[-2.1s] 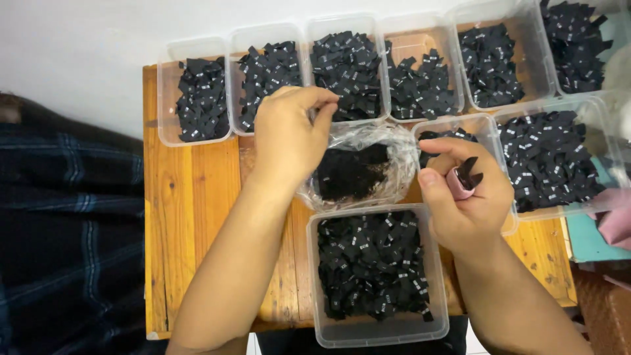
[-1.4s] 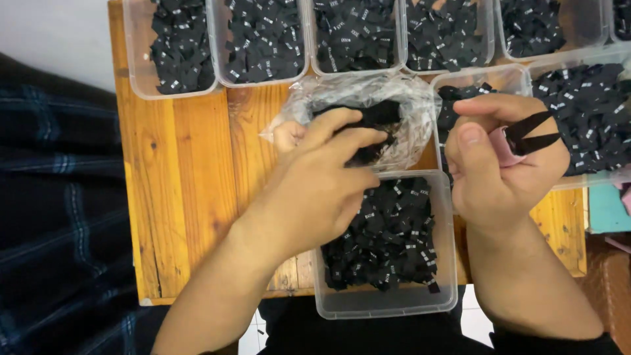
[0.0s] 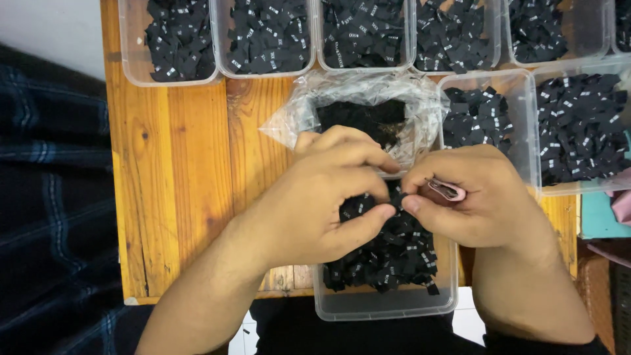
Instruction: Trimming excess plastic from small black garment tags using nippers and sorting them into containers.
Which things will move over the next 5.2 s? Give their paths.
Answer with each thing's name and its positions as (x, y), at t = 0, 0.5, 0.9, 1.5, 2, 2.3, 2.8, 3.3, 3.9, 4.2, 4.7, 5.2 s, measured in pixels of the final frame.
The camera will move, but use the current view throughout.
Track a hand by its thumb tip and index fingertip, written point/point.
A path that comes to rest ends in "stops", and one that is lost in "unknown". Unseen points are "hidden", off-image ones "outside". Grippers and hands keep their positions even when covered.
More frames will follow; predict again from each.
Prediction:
pink-handled nippers: (446, 189) (471, 171) (467, 171) (468, 169) (428, 157) (419, 167) (419, 168) (422, 166) (438, 158) stops
small black garment tag: (396, 200) (395, 176) (402, 176) (398, 167) (366, 142) (369, 145) (374, 150) (371, 148) (376, 154) (375, 148) (376, 155) (386, 163)
left hand: (391, 213)/(385, 211) (388, 182)/(392, 172) (392, 182)/(397, 172) (395, 176)/(395, 164) (367, 148)/(369, 148) (370, 151)/(374, 149) (374, 155)/(375, 156) (373, 154)/(377, 152) (375, 159)/(382, 149) (383, 160)/(371, 116) (383, 166)/(368, 148) (393, 172)/(376, 141)
right hand: (404, 196)/(413, 201) (419, 165)/(414, 163) (408, 174)/(408, 161) (411, 165)/(412, 163) (413, 164)/(406, 127) (395, 170)/(390, 145) (393, 168)/(388, 144) (398, 166)/(396, 142) (419, 160)/(435, 136) (418, 164)/(427, 137) (425, 162)/(436, 138) (428, 162)/(436, 134)

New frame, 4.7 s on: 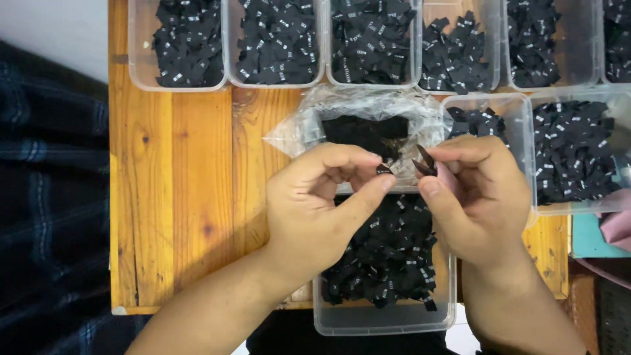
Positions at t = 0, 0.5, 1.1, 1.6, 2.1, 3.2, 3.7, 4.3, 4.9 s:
pink-handled nippers: (440, 173) (441, 173) (465, 191) (463, 189) (435, 179) (435, 176) (461, 160) (463, 141) (474, 148)
small black garment tag: (384, 170) (393, 178) (405, 187) (402, 175) (387, 165) (389, 166) (366, 120) hidden hidden
left hand: (390, 181)/(376, 162) (399, 187)/(384, 157) (405, 197)/(393, 150) (396, 180)/(398, 170) (382, 169)/(390, 162) (381, 172)/(394, 150) (354, 130)/(353, 121) (372, 102)/(391, 90) (337, 239)/(357, 230)
right hand: (427, 178)/(439, 155) (431, 179)/(439, 151) (412, 188)/(414, 182) (412, 183)/(414, 173) (426, 182)/(404, 159) (420, 176)/(406, 151) (453, 160)/(431, 139) (467, 151)/(443, 129) (484, 163)/(448, 133)

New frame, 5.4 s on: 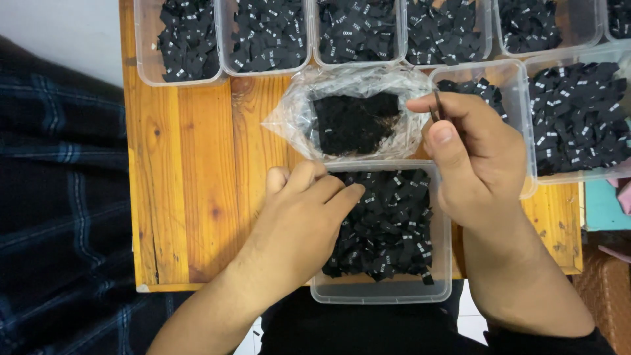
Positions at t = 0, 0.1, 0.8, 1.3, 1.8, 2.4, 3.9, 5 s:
pink-handled nippers: (441, 113) (437, 114) (443, 145) (429, 160) (442, 148) (436, 151) (420, 158) (396, 167)
small black garment tag: hidden hidden (376, 163) (374, 160) (380, 157) (377, 148) (345, 157) (336, 147)
left hand: (327, 207)/(358, 186) (349, 209)/(362, 198) (370, 170)/(364, 140) (363, 169)/(361, 157) (357, 165)/(355, 148) (360, 167)/(362, 149) (343, 159)/(334, 153) (334, 150)/(339, 138)
right hand: (442, 124)/(416, 106) (439, 124)/(415, 105) (413, 147)/(402, 125) (383, 165)/(381, 155) (402, 151)/(402, 154) (396, 151)/(396, 152) (383, 164)/(376, 151) (389, 182)/(387, 143)

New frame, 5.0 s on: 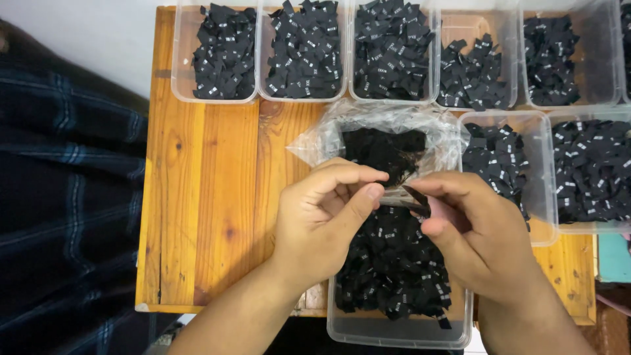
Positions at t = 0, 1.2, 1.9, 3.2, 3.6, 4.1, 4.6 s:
pink-handled nippers: (432, 207) (423, 211) (423, 210) (440, 204) (449, 193) (487, 165) (499, 158)
small black garment tag: (380, 184) (388, 198) (390, 200) (389, 193) (388, 189) (385, 108) hidden
left hand: (378, 188)/(384, 177) (383, 198)/(387, 197) (383, 200)/(387, 195) (384, 201)/(392, 181) (382, 203)/(383, 168) (371, 121)/(379, 114) (360, 86)/(388, 78)
right hand: (427, 223)/(421, 182) (408, 215)/(403, 192) (408, 214)/(404, 193) (425, 208)/(421, 181) (439, 196)/(435, 170) (494, 172)/(494, 148) (502, 165)/(505, 141)

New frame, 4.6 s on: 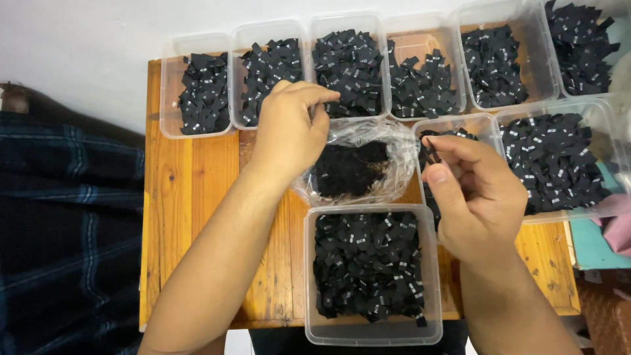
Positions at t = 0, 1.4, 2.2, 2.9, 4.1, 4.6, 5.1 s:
pink-handled nippers: (434, 158) (430, 154) (423, 155) (430, 201) (441, 181) (432, 187) (423, 189)
small black garment tag: hidden hidden hidden hidden hidden (348, 186) (360, 186)
left hand: (316, 108)/(340, 99) (328, 264)/(326, 269) (334, 266)/(332, 267) (351, 220)/(352, 218) (343, 170)/(341, 172) (351, 192)/(338, 190) (356, 192)/(358, 192)
right hand: (437, 164)/(437, 143) (434, 164)/(433, 142) (428, 164)/(424, 142) (387, 202)/(382, 193) (407, 171)/(402, 166) (395, 180)/(390, 174) (385, 188)/(383, 182)

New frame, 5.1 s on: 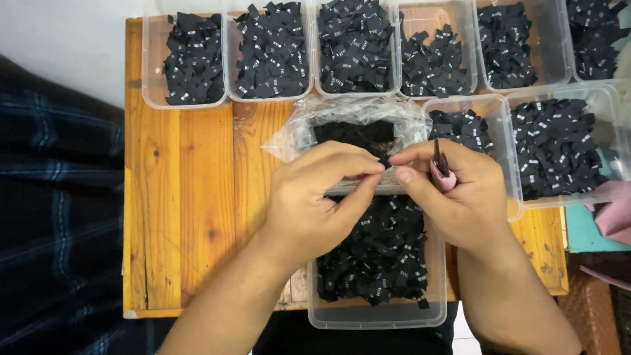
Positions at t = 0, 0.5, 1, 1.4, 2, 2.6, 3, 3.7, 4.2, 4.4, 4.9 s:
pink-handled nippers: (442, 171) (454, 165) (456, 164) (461, 159) (445, 166) (431, 186) (437, 186) (404, 189) stops
small black garment tag: (384, 165) (395, 173) (397, 173) (400, 171) (391, 167) (387, 180) (393, 175) (367, 182) (367, 176) (369, 179) (370, 181)
left hand: (378, 171)/(381, 171) (382, 184)/(383, 156) (379, 182)/(380, 152) (377, 180)/(383, 153) (379, 177)/(377, 151) (376, 182)/(377, 145) (378, 183)/(380, 153) (360, 180)/(360, 177) (361, 177)/(367, 162) (363, 180)/(371, 167) (364, 181)/(373, 169)
right hand: (400, 169)/(397, 162) (411, 165)/(413, 167) (415, 162)/(417, 169) (421, 159)/(421, 167) (404, 168)/(400, 161) (385, 184)/(394, 182) (394, 184)/(401, 190) (393, 199)/(382, 176) (394, 200)/(383, 168) (395, 200)/(384, 167) (392, 205)/(387, 170)

